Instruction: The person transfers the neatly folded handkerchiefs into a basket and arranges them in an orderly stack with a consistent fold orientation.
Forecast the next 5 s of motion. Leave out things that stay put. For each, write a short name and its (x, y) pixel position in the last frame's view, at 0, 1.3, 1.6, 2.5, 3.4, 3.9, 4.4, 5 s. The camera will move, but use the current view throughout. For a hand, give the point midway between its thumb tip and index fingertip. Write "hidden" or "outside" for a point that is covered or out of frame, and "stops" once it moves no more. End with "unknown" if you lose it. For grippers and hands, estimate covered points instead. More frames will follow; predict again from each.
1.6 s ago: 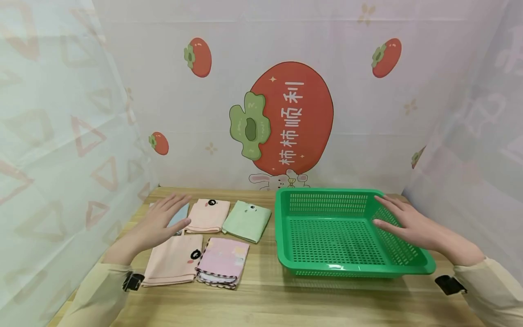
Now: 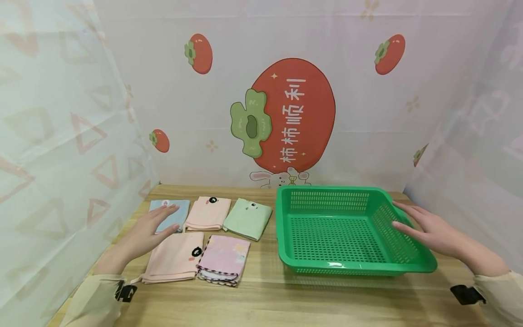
left hand: (177, 218) (169, 225) (169, 226) (165, 229) (164, 229) stops
right hand: (397, 214) (410, 221) (412, 223) (416, 228) (419, 235) (421, 238) stops

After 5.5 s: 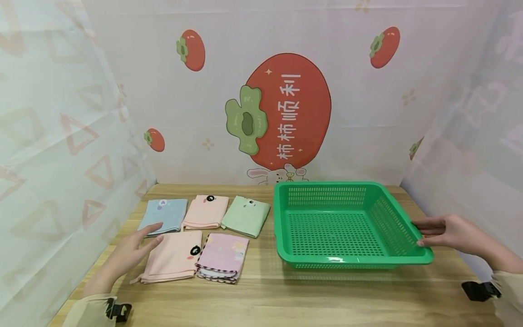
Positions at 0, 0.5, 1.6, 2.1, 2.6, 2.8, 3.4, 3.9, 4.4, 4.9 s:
left hand: (160, 232) (161, 235) (160, 241) (162, 245) (161, 246) stops

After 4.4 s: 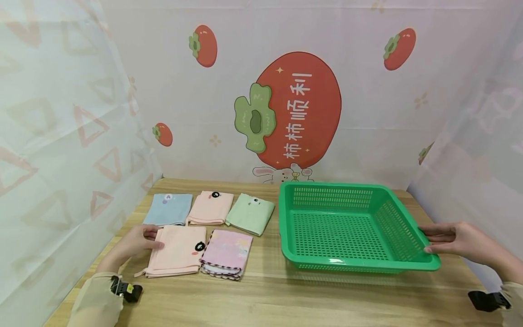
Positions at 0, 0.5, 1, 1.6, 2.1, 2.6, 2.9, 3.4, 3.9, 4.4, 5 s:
folded peach handkerchief with black emblem: (177, 250) (178, 249) (178, 250) (178, 249) (177, 248) (175, 246) (174, 245) (173, 242) (172, 241) stops
left hand: (161, 240) (163, 242) (164, 246) (165, 245) (165, 241) (162, 236) (162, 236) (161, 232) (160, 230) (159, 228) (159, 226)

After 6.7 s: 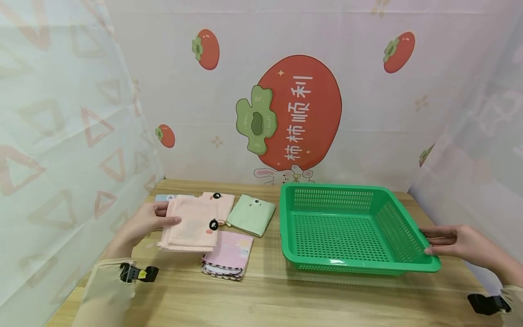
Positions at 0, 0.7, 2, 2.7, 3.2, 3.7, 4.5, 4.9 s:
folded peach handkerchief with black emblem: (191, 223) (204, 218) (224, 208) (233, 202) (239, 199) (246, 197) (262, 194) (270, 192)
left hand: (179, 214) (192, 208) (213, 198) (221, 194) (227, 190) (234, 188) (251, 184) (259, 182)

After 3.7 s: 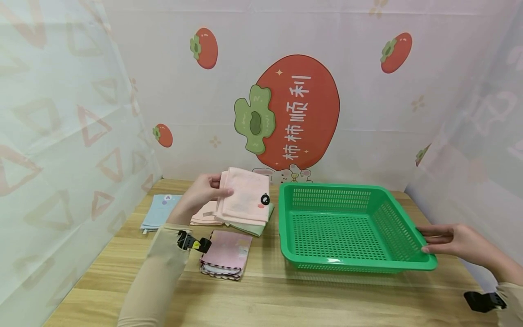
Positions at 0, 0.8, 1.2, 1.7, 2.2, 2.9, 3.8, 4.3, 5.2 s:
folded peach handkerchief with black emblem: (244, 196) (261, 193) (269, 192) (276, 191) (284, 193) (295, 195) (313, 195) (321, 199) (334, 208)
left hand: (233, 187) (250, 184) (258, 182) (265, 182) (275, 184) (287, 184) (308, 185) (316, 189) (331, 198)

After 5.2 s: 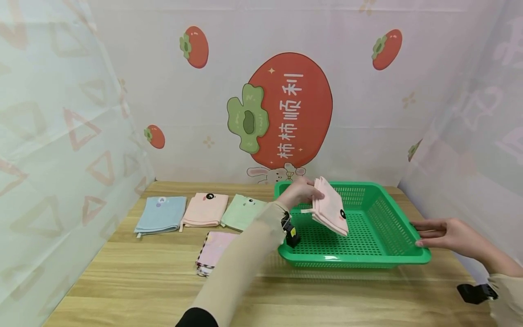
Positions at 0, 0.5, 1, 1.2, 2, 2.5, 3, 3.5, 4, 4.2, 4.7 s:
folded peach handkerchief with black emblem: (329, 205) (333, 212) (336, 218) (335, 220) (333, 222) (334, 224) (334, 225) (333, 226) (332, 228) stops
left hand: (326, 196) (330, 202) (333, 209) (331, 209) (326, 213) (325, 216) (322, 215) (321, 210) (319, 208) (318, 207) (320, 200)

